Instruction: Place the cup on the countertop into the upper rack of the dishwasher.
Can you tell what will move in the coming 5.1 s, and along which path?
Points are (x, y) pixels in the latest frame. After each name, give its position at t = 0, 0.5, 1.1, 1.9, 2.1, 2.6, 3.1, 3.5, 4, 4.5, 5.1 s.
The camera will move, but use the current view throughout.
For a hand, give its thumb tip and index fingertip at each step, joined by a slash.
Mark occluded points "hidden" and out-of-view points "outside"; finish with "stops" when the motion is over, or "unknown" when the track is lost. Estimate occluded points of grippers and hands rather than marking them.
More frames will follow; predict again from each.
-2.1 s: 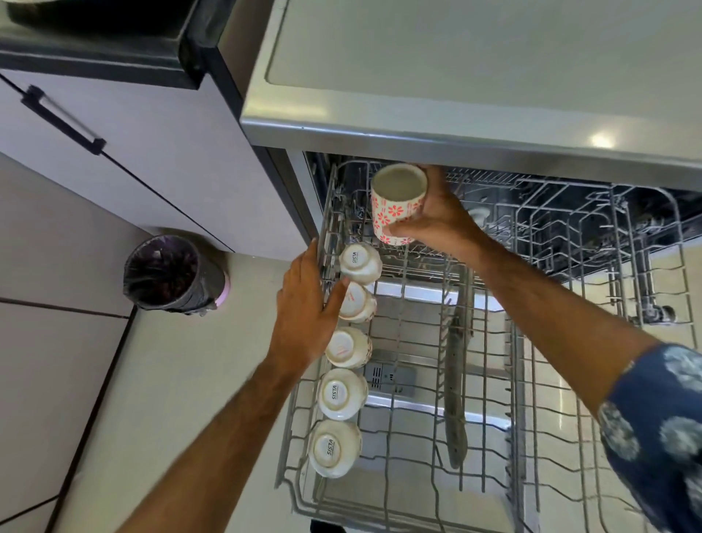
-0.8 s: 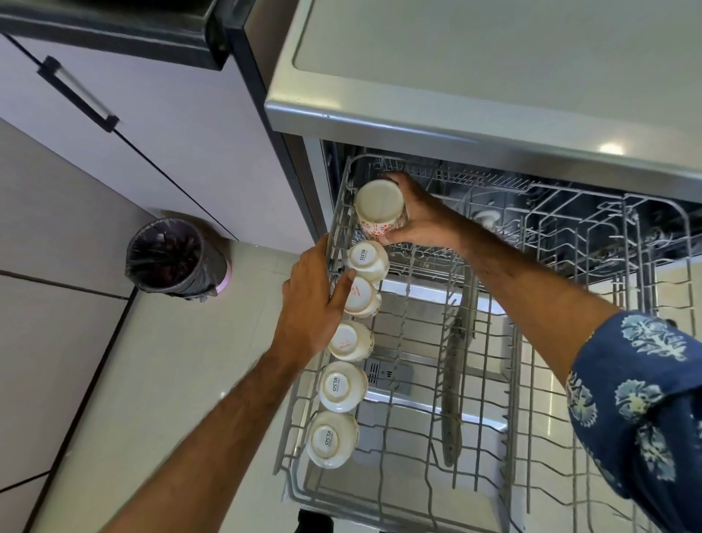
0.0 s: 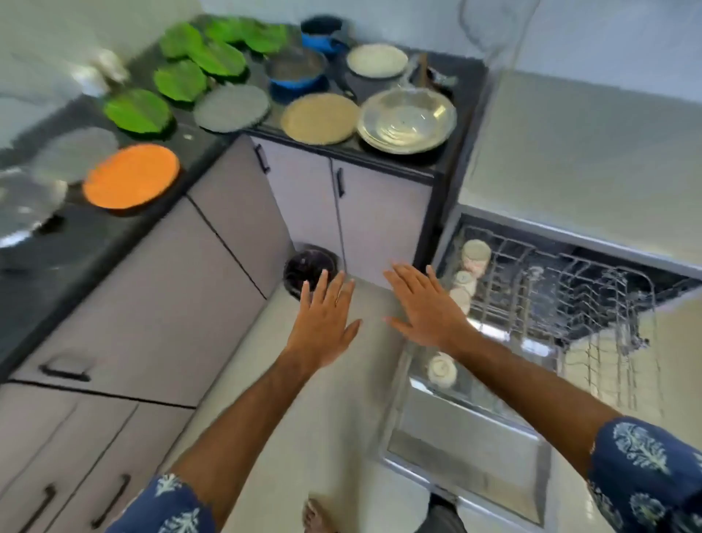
white cup with dark print: (90, 80) (90, 80) (90, 80) (90, 80) (98, 79) (95, 85) (61, 74) (67, 57) (201, 136) (401, 322) (472, 288)
orange-patterned cup: (112, 66) (112, 66) (112, 66) (112, 66) (112, 66) (113, 61) (107, 67) (132, 61) (237, 186) (465, 388) (528, 324)
left hand: (360, 316)/(346, 282) (127, 211)/(101, 167) (62, 100)/(41, 75) (89, 74)/(79, 61) (99, 82)/(87, 72) (98, 89)/(84, 73) (71, 80)/(50, 57) (71, 58)/(61, 47) (195, 133)/(211, 126) (411, 324)/(412, 306) (482, 303)/(471, 274)
right hand: (385, 316)/(389, 269) (180, 204)/(176, 146) (129, 90)/(119, 59) (132, 66)/(129, 47) (135, 66)/(132, 51) (117, 65)/(115, 49) (102, 68)/(109, 55) (117, 57)/(135, 47) (226, 185)/(249, 177) (483, 388)/(471, 373) (532, 318)/(537, 313)

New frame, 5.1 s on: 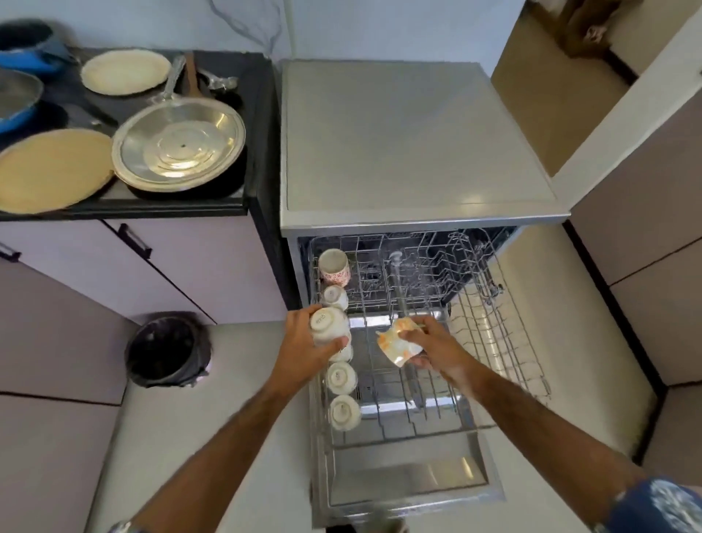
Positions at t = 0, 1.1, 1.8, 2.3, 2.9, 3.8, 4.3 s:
white cup with dark print: (330, 326) (344, 295) (355, 299) (378, 272) (363, 280) stops
orange-patterned cup: (400, 342) (364, 262) stops
left hand: (346, 341)/(324, 308) (355, 311)/(336, 281) (359, 320)/(346, 285) (332, 292)/(315, 274) (330, 294)/(314, 274) (336, 310)/(319, 281) (320, 364)/(297, 325)
right hand: (401, 334)/(404, 323) (362, 270)/(365, 250) (358, 316)/(350, 285) (370, 281)/(385, 261) (356, 289)/(360, 264) (366, 304)/(374, 279) (350, 339)/(347, 292)

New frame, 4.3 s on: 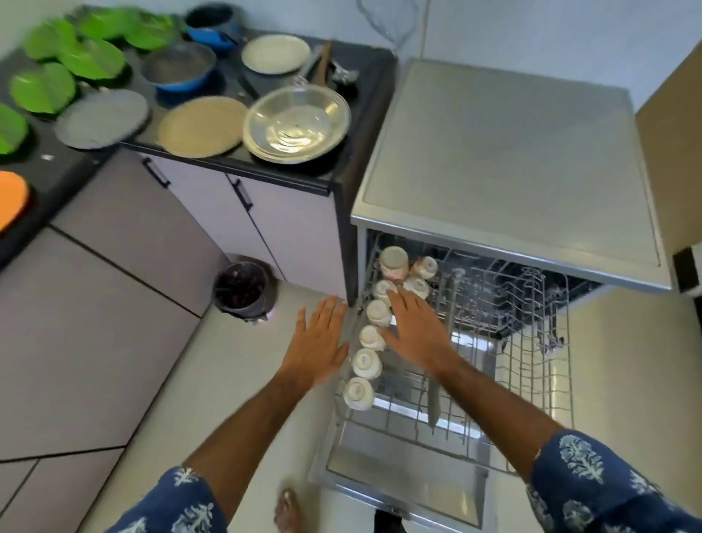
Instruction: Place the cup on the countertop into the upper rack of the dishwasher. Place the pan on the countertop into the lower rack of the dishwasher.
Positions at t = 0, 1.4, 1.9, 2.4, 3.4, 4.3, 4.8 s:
black and blue frying pan: (178, 66) (178, 66) (178, 66) (178, 66) (159, 62) (349, 329) (470, 310)
left hand: (348, 339)/(340, 302) (56, 121)/(46, 92) (127, 73)/(126, 72) (157, 83)/(165, 91) outside/(134, 7) (353, 273)/(360, 286) (431, 294)/(439, 289)
right hand: (380, 329)/(391, 289) (120, 115)/(126, 78) (169, 76)/(179, 54) (183, 62)/(195, 45) (191, 74)/(199, 64) (329, 418)/(358, 394) (464, 370)/(466, 369)

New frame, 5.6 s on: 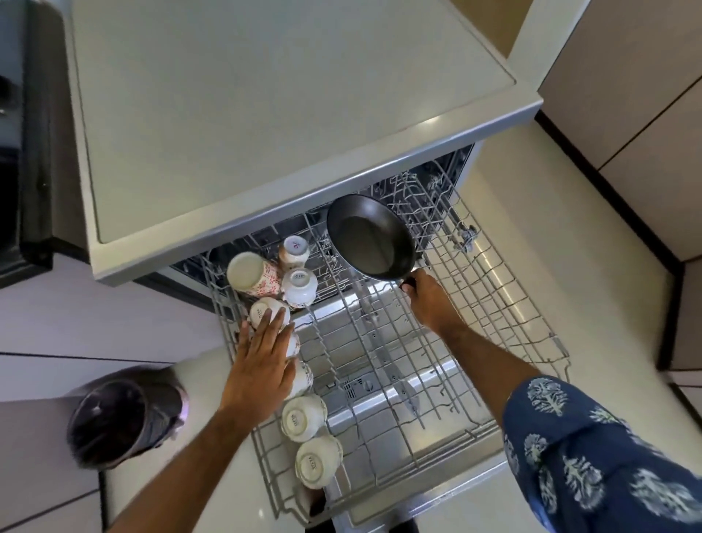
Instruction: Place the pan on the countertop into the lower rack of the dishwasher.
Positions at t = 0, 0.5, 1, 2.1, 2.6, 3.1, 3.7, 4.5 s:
blue saucepan: outside outside outside outside outside outside outside (325, 448)
left hand: (294, 362)/(288, 328) (298, 365)/(293, 332) (156, 457)/(153, 379) outside outside outside outside (293, 420)/(288, 393)
right hand: (407, 287)/(410, 280) (408, 315)/(422, 278) (254, 424)/(248, 341) outside outside outside outside (409, 517)/(397, 498)

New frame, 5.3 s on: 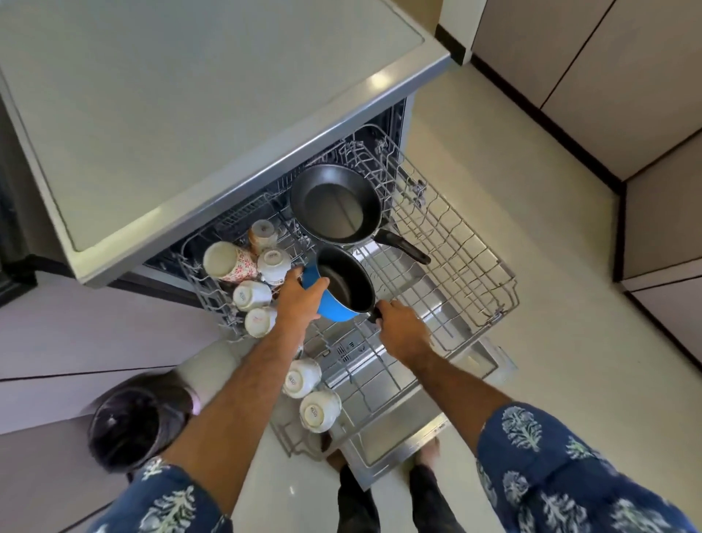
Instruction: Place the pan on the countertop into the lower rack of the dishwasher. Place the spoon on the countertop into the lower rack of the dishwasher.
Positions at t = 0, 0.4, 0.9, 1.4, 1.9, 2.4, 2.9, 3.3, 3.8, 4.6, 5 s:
left hand: (325, 280)/(305, 268) (342, 279)/(317, 268) (344, 314)/(317, 280) (45, 461)/outside outside outside outside outside outside outside outside
right hand: (381, 320)/(379, 311) (394, 332)/(387, 308) (389, 323)/(379, 301) (151, 385)/(111, 314) outside outside outside outside outside outside outside

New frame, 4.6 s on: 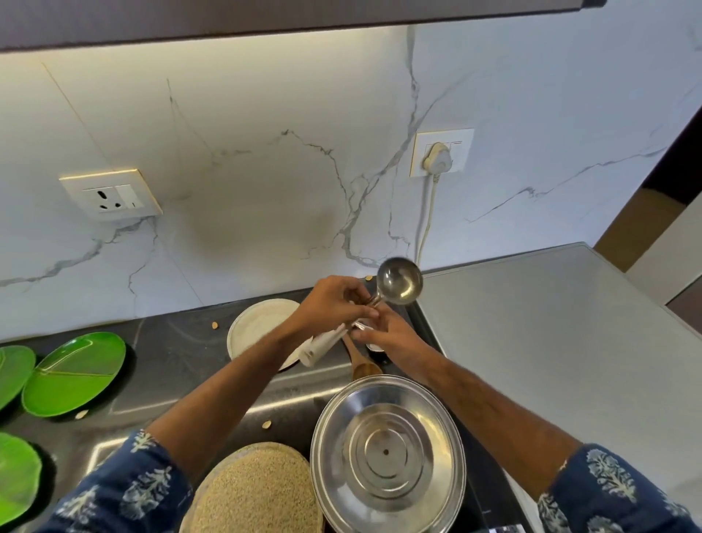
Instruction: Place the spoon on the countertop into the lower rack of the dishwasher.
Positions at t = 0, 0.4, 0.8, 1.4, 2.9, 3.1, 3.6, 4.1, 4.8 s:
long steel ladle: (365, 309) (430, 364) (462, 411) (459, 422) outside outside outside outside outside
wooden spoon: (359, 358) (359, 358) (347, 339) (340, 297) outside outside outside outside outside
left hand: (376, 315)/(371, 308) (361, 314)/(364, 316) (342, 347)/(358, 339) (335, 311)/(333, 303) outside outside outside outside outside
right hand: (350, 335)/(348, 308) (430, 320)/(407, 329) (450, 356)/(434, 364) (453, 364)/(439, 367) outside outside outside outside outside

